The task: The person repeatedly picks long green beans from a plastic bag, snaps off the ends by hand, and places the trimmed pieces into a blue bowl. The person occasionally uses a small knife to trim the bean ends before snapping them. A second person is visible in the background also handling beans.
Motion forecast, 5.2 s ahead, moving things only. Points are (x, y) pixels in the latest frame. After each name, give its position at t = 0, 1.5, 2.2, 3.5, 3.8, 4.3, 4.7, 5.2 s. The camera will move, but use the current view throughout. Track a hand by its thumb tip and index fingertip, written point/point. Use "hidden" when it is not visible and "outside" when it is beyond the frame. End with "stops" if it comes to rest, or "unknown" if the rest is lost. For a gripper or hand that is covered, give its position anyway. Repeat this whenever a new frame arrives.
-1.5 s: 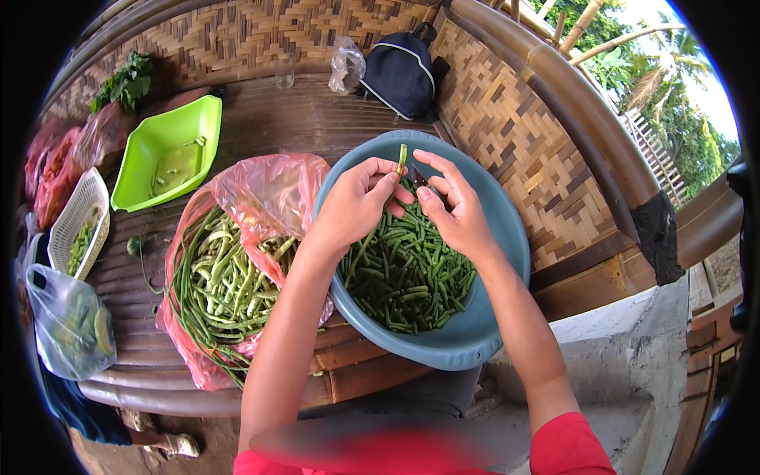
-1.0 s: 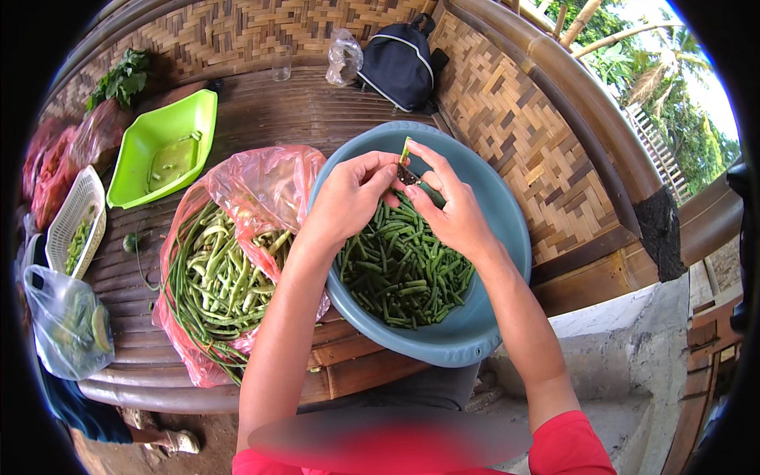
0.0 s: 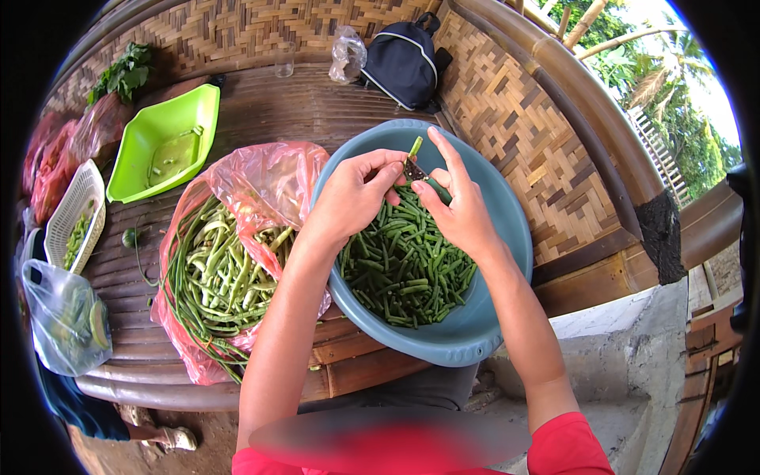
small knife with teal handle: (432, 185) (430, 188) (429, 187) (433, 184) (433, 183) (432, 182) (446, 176) (453, 184)
long green bean: (410, 157) (411, 161) (412, 163) (415, 165) (415, 164) (415, 168) (409, 166) (417, 170)
left hand: (400, 166)/(410, 164) (400, 169)/(410, 167) (403, 171)/(411, 167) (404, 173)/(412, 172) (404, 174)/(411, 173) (407, 179)/(415, 180) (402, 173)/(411, 172) (410, 177)/(416, 176)
right hand: (420, 187)/(435, 131) (416, 190)/(428, 136) (417, 191)/(429, 136) (418, 183)/(436, 130) (419, 184)/(438, 130) (422, 181)/(440, 130) (434, 170)/(447, 131) (424, 176)/(425, 149)

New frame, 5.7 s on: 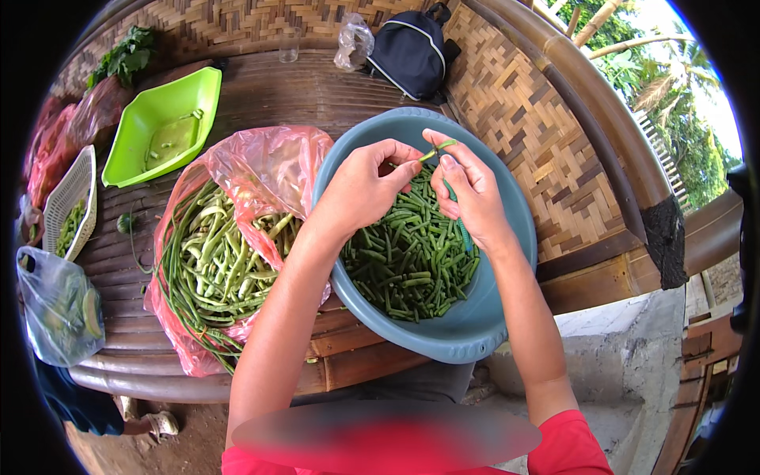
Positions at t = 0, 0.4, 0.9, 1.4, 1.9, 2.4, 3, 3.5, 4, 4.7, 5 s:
long green bean: (427, 156) (428, 149) (424, 159) (410, 158) (422, 150) (425, 152) (424, 149) (420, 156) (421, 149) (416, 154) (425, 157)
left hand: (417, 166)/(419, 163) (412, 163)/(412, 160) (409, 175)/(404, 170) (407, 166)/(402, 162) (409, 164)/(410, 163) (409, 166)/(408, 163) (407, 164)/(408, 155) (403, 166)/(402, 163) (405, 162)/(408, 157) (406, 164)/(405, 153) (409, 163)/(405, 159)
right hand: (442, 158)/(425, 135) (437, 161)/(425, 139) (432, 162)/(421, 154) (430, 168)/(417, 146) (446, 157)/(432, 135) (436, 162)/(423, 142) (437, 166)/(424, 141) (432, 168)/(417, 151) (438, 161)/(426, 143) (453, 151)/(437, 136) (438, 164)/(424, 141)

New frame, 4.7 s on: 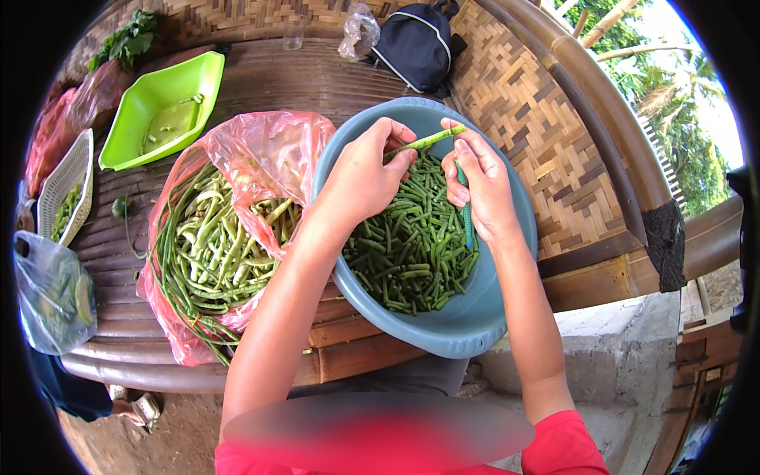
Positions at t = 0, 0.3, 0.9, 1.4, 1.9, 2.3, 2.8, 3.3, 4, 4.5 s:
long green bean: (420, 144) (429, 147) (429, 145) (432, 145) (426, 142) (423, 142) (429, 131) (432, 141) (441, 140) (443, 149)
left hand: (410, 153)/(408, 142) (412, 153)/(409, 149) (419, 151)/(415, 148) (420, 148)/(418, 149) (418, 145)/(412, 151) (418, 147)/(419, 147) (407, 138)/(401, 140) (418, 145)/(412, 140) (420, 152)/(414, 151) (432, 158)/(425, 150)
right hand: (459, 142)/(443, 127) (443, 154)/(429, 131) (442, 154)/(426, 135) (444, 153)/(427, 135) (450, 148)/(438, 126) (443, 153)/(428, 130) (462, 141)/(449, 118) (444, 149)/(428, 129) (441, 151)/(423, 136) (444, 152)/(431, 142)

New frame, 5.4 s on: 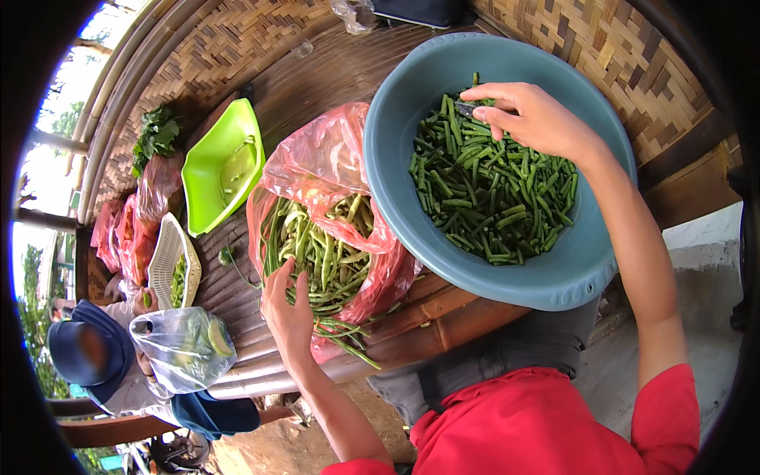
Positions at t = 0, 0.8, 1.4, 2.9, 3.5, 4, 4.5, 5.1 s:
small knife with teal handle: (477, 113) (476, 125) (474, 126) (477, 100) (431, 335) (380, 312) (411, 372) (375, 319)
long green bean: hidden hidden hidden (129, 376) (210, 410) (343, 382) (384, 341) (331, 317)
left hand: (301, 278)/(289, 262) (296, 269)/(292, 262) (283, 225)/(272, 213) (144, 413)/(141, 379) (219, 414)/(189, 389) (320, 417)/(297, 384) (331, 325)/(347, 305) (332, 306)/(332, 290)
right hand: (479, 112)/(467, 99) (475, 124)/(462, 109) (475, 125)/(461, 112) (475, 99)/(459, 89) (395, 369)/(383, 314) (346, 314)/(332, 291) (406, 375)/(365, 372) (365, 322)/(352, 261)

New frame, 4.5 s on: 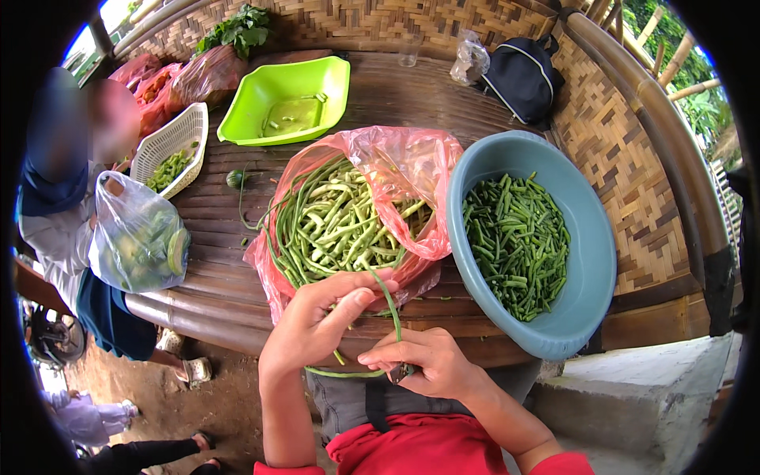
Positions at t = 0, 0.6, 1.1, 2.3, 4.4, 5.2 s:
small knife with teal handle: (401, 372) (404, 307) (385, 283) (455, 254) (541, 231) (553, 217)
long green bean: (395, 332) (352, 288) (337, 278) (399, 251) (431, 246) (451, 229)
left hand: (360, 295)/(376, 285) (360, 279)/(368, 265) (346, 265)/(343, 251) (429, 217)/(429, 213) (519, 197)/(516, 196) (534, 179)/(530, 187)
right hand: (387, 374)/(362, 355) (405, 304)/(401, 251) (367, 254)/(354, 229) (458, 223)/(427, 188) (536, 190)/(529, 174) (549, 185)/(539, 165)

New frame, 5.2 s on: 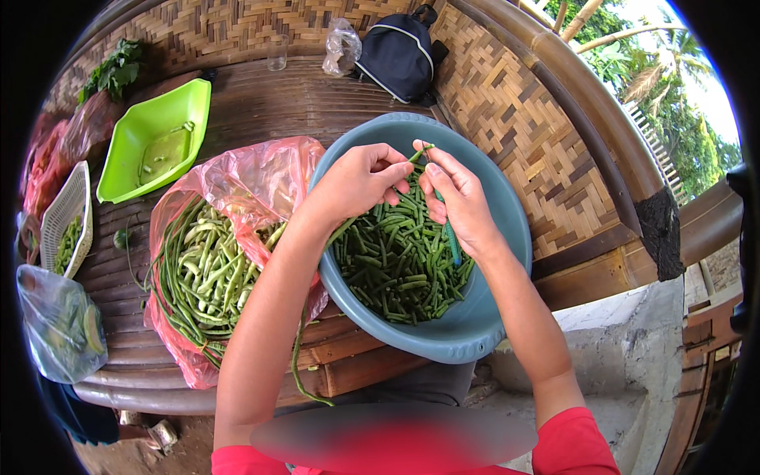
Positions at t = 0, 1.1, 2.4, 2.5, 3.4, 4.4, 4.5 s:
small knife with teal handle: (441, 202) (435, 207) (455, 196) (453, 197) (438, 207) (453, 197) (450, 198)
long green bean: (327, 243) (331, 248) (347, 244) (347, 240) (345, 240) (346, 231) (347, 230)
left hand: (409, 165)/(407, 175) (403, 172)/(399, 167) (411, 172)/(407, 174) (409, 168)/(406, 172) (402, 176)/(391, 170) (409, 172)/(409, 177) (408, 172)/(407, 175)
right hand: (428, 168)/(415, 147) (420, 178)/(408, 153) (445, 158)/(435, 137) (444, 160)/(434, 137) (424, 177)/(408, 151) (442, 161)/(433, 137) (440, 164)/(431, 139)

